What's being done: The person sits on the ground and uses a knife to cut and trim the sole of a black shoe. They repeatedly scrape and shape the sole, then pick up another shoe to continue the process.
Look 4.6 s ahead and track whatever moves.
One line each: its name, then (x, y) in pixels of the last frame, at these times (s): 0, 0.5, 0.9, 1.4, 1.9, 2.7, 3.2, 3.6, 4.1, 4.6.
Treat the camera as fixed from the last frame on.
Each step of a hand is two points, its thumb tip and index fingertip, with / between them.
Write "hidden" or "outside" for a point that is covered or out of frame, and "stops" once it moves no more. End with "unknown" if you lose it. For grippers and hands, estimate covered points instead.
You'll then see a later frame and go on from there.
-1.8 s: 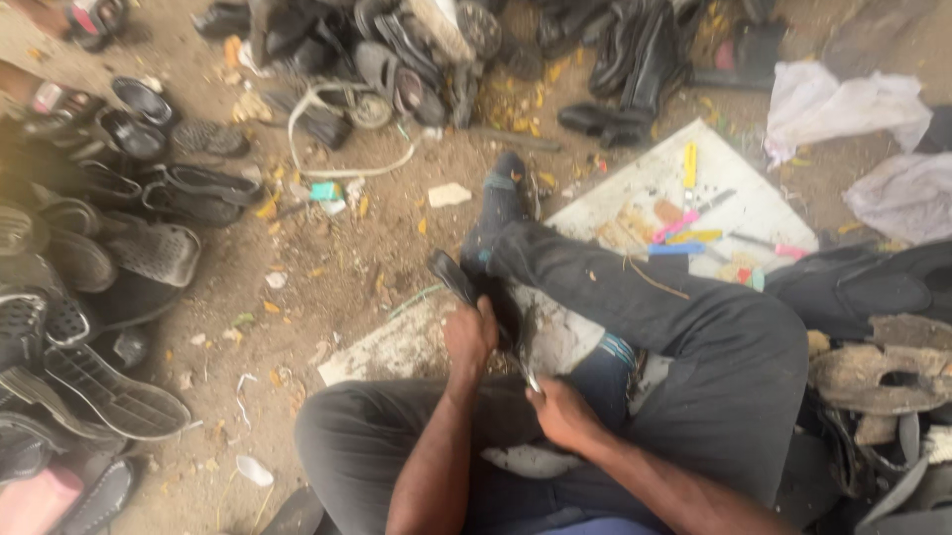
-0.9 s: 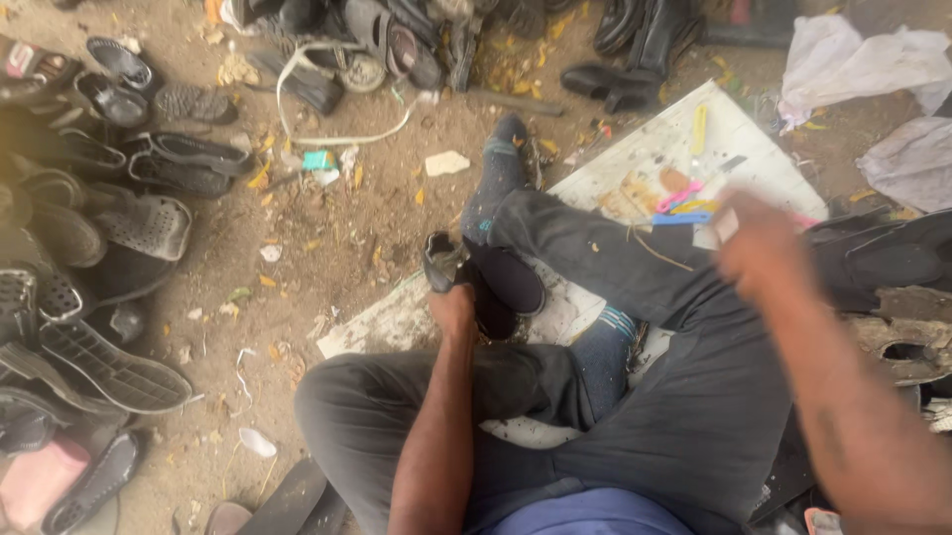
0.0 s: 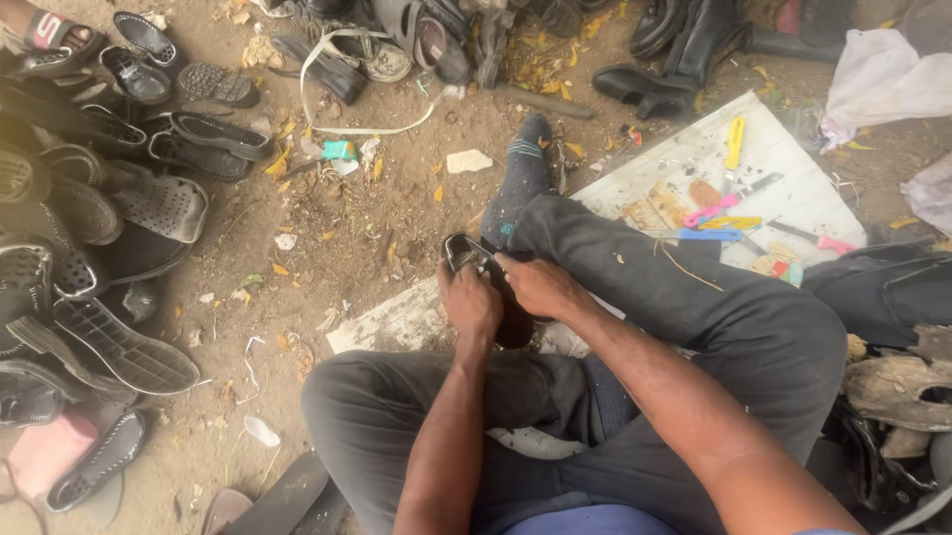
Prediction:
knife with silver blade: (491, 260) (493, 268) (511, 297) (554, 305) (531, 312) (548, 267) (546, 262) (518, 294) (519, 286) (539, 280)
black shoe with stitched sole: (488, 282) (493, 281) (515, 276) (521, 277) (521, 277) (520, 267) (188, 139) hidden hidden hidden
black shoe upper: hidden hidden hidden (449, 296) (460, 274) hidden hidden hidden hidden hidden
dusty dark shoe: (492, 48) (492, 48) (492, 48) (492, 48) (492, 48) (492, 48) (492, 48) (497, 33) (433, 228) (459, 279)
left hand: (485, 274)/(476, 273) (484, 277)/(474, 273) (478, 280)/(471, 274) (438, 271)/(432, 273) (454, 279)/(449, 269) (514, 273)/(494, 278) (269, 198)/(291, 206) (514, 67)/(481, 53) (471, 216)/(469, 223) (437, 284)/(436, 285)
right hand: (510, 279)/(499, 256) (518, 291)/(509, 267) (543, 324)/(524, 297) (575, 338)/(564, 309) (549, 332)/(536, 306) (560, 300)/(558, 267) (563, 298)/(560, 263) (539, 321)/(531, 296) (535, 317)/(532, 289) (551, 314)/(550, 281)

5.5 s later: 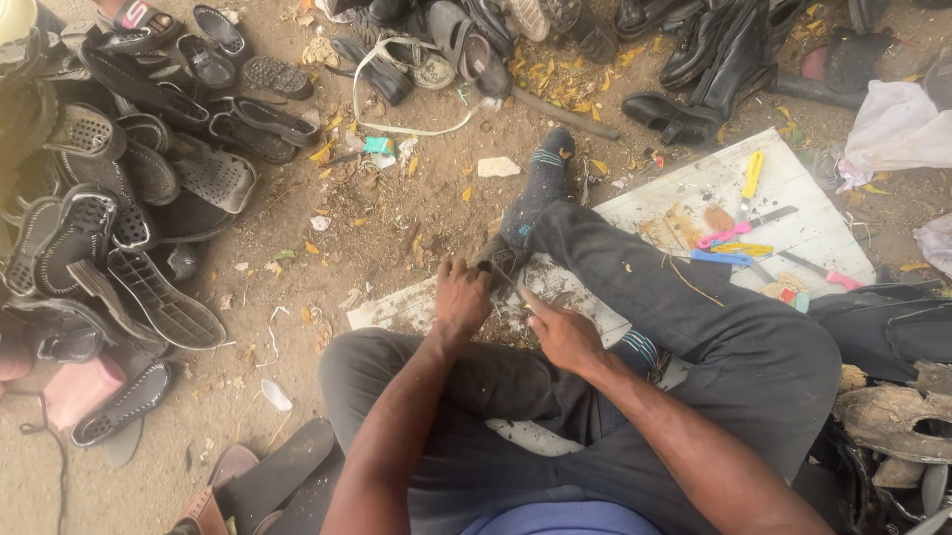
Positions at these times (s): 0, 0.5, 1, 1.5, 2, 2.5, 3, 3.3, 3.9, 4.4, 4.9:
knife with silver blade: (515, 288) (506, 288) (506, 288) (511, 298) (512, 296) (505, 303) (535, 336) (532, 326) (523, 332) (557, 340) (535, 369)
dusty dark shoe: (498, 265) (495, 262) (497, 263) (501, 266) (503, 266) (503, 270) (527, 277) (531, 277) (533, 287) (546, 278) (567, 296)
left hand: (486, 288)/(484, 286) (490, 282)/(489, 282) (490, 278)/(490, 278) (492, 279)/(492, 279) (495, 290)/(491, 283) (501, 295)/(494, 288) (533, 295)/(533, 292) (531, 291)/(532, 290) (515, 291)/(515, 289) (554, 309)/(551, 305) (579, 301)/(579, 302)
right hand: (532, 322)/(527, 289) (522, 319)/(514, 285) (526, 331)/(518, 295) (533, 331)/(519, 295) (518, 309)/(513, 285) (509, 320)/(508, 296) (525, 347)/(536, 320) (522, 340)/(527, 318) (511, 352)/(528, 320) (549, 360)/(558, 328) (535, 391)/(538, 359)

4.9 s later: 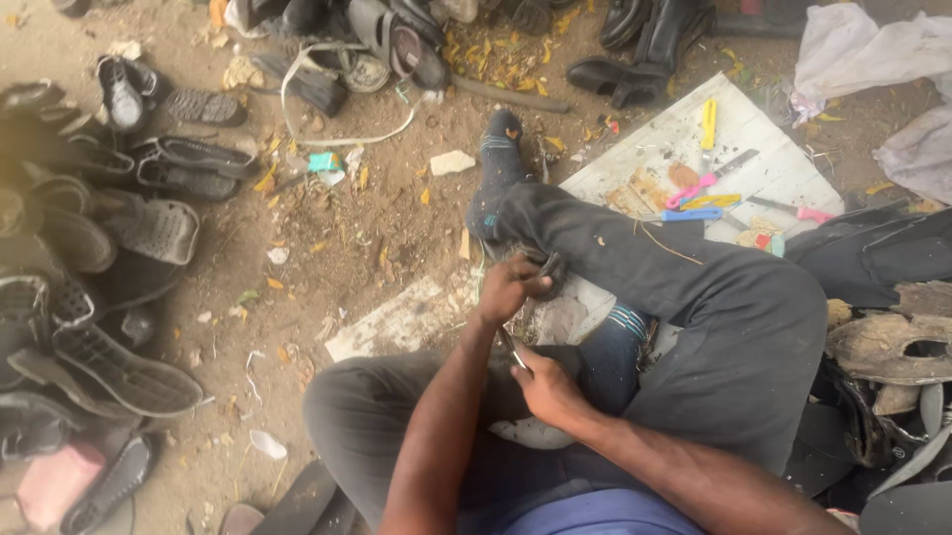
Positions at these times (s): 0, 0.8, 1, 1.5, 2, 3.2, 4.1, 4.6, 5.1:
knife with silver blade: (512, 349) (536, 315) (534, 319) (537, 322) (525, 279) (511, 292) (518, 312) (511, 339) (546, 302)
dusty dark shoe: (533, 269) (536, 265) (532, 261) (527, 266) (486, 251) (479, 248) (475, 260) (480, 266) (482, 231)
left hand: (545, 273)/(545, 273) (540, 262)/(542, 266) (534, 249)/(534, 253) (522, 282)/(523, 284) (498, 250)/(497, 250) (484, 246)/(487, 246) (473, 229)/(481, 227) (484, 237)/(469, 227) (508, 244)/(468, 238)
right hand: (515, 371)/(513, 338) (528, 332)/(543, 295) (524, 333)/(538, 298) (534, 345)/(539, 309) (534, 292)/(526, 262) (514, 318)/(512, 286) (529, 326)/(518, 295) (524, 358)/(516, 328) (546, 320)/(540, 289)

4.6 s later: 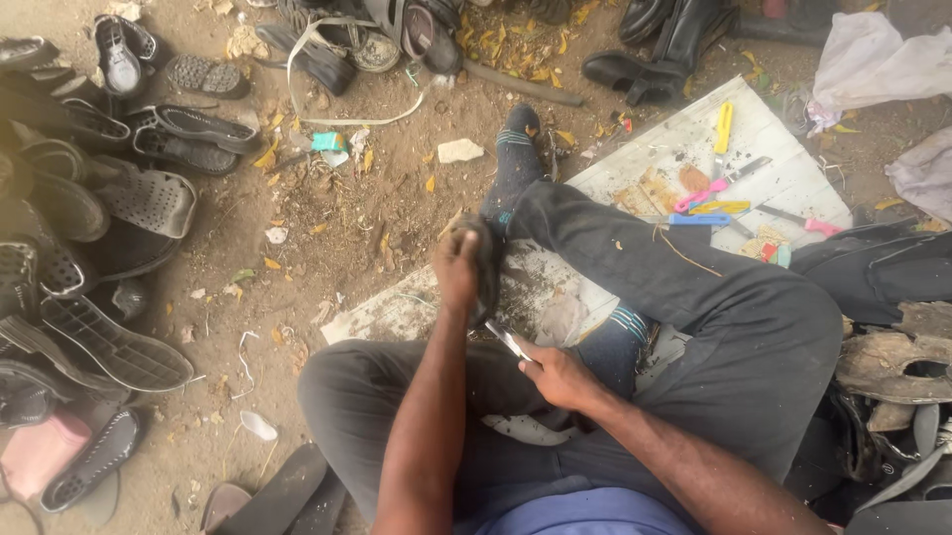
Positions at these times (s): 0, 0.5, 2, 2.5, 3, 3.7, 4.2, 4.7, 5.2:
knife with silver blade: (509, 342) (545, 305) (512, 264) (465, 222) (490, 256) (535, 284) (523, 296) (509, 293) (525, 257)
dusty dark shoe: (479, 267) (483, 232) (475, 257) (472, 265) (476, 267) (498, 258) (498, 258) (498, 258) (480, 256)
left hand: (484, 239)/(469, 228) (508, 246)/(468, 239) (432, 248)/(423, 224) (468, 244)/(459, 245) (462, 247)/(454, 247) (437, 253)/(418, 252) (430, 271)/(403, 252) (768, 356)/(772, 296) (468, 266)/(477, 273)
right hand: (521, 361)/(514, 331) (545, 324)/(540, 292) (526, 307)/(528, 268) (488, 247)/(483, 225) (512, 280)/(497, 253) (552, 315)/(542, 288) (535, 315)/(524, 285) (530, 314)/(520, 284) (543, 292)/(539, 257)

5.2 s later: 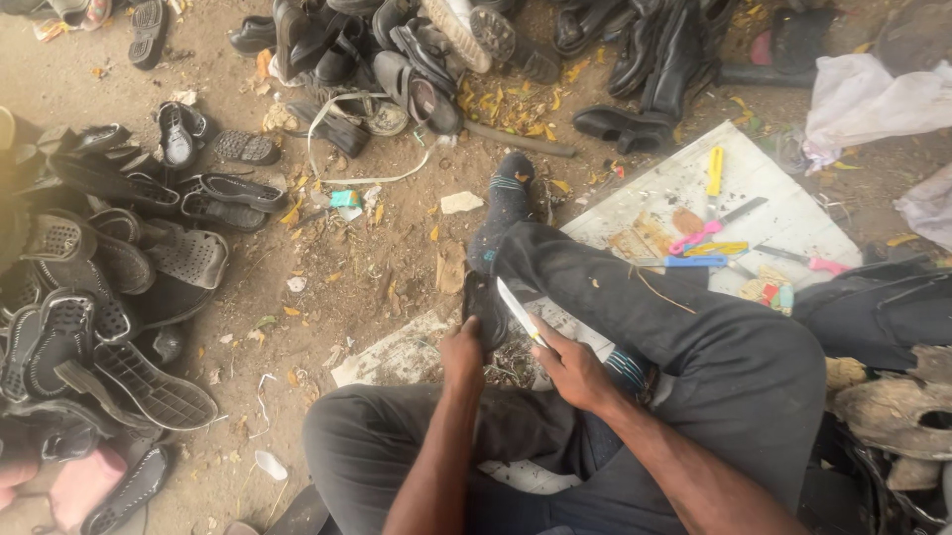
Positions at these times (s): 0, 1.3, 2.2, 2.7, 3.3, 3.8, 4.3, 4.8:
knife with silver blade: (519, 314) (489, 332) (509, 361) (429, 304) (442, 304) (465, 337) (468, 366) (504, 375)
grey strap shoe: (418, 92) (427, 213) (428, 299) (423, 295) (425, 285) (437, 295) (436, 296) (470, 300)
left hand: (470, 319)/(480, 325) (444, 256)/(442, 254) (438, 321)/(439, 320) (436, 325)/(439, 316) (439, 323)/(440, 323) (434, 319)/(434, 320) (448, 326)/(444, 323) (486, 326)/(488, 321)
right hand: (536, 349)/(534, 314) (512, 362)/(508, 327) (512, 374)/(510, 340) (460, 329)/(454, 305) (475, 341)/(468, 318) (469, 338)/(467, 321) (474, 379)/(471, 361) (508, 388)/(510, 374)

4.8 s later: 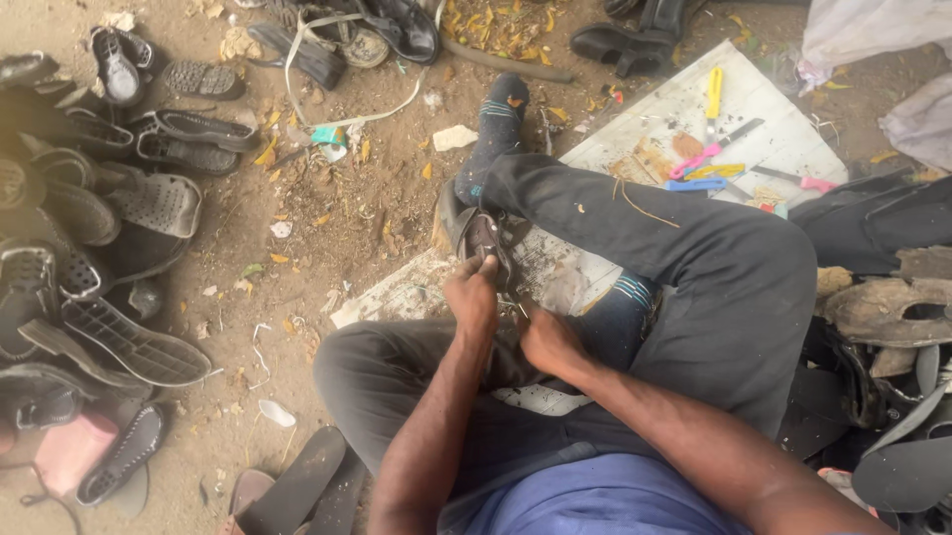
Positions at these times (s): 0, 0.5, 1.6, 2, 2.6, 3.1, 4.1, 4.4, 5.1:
knife with silver blade: (515, 306) (517, 299) (536, 306) (526, 307) (524, 299) (535, 316) (529, 260) (517, 260) (501, 275)
grey strap shoe: (474, 235) (488, 244) (484, 229) (482, 263) (486, 256) (481, 255) (451, 225) stops
brown insole: hidden hidden (499, 254) (498, 294) (642, 298) hidden hidden hidden hidden
left hand: (494, 258)/(494, 254) (491, 255)/(497, 253) (494, 266)/(476, 259) (488, 304)/(480, 296) (639, 348)/(624, 309) (491, 311)/(497, 300) (494, 223)/(499, 222) (488, 220)/(493, 218) (470, 218)/(474, 212)
right hand: (520, 317)/(520, 305) (515, 311)/(517, 297) (539, 315)/(541, 305) (538, 326)/(539, 322) (538, 323)/(537, 320) (539, 327)/(547, 329) (538, 280)/(531, 268) (519, 275)/(516, 268) (497, 284)/(499, 270)

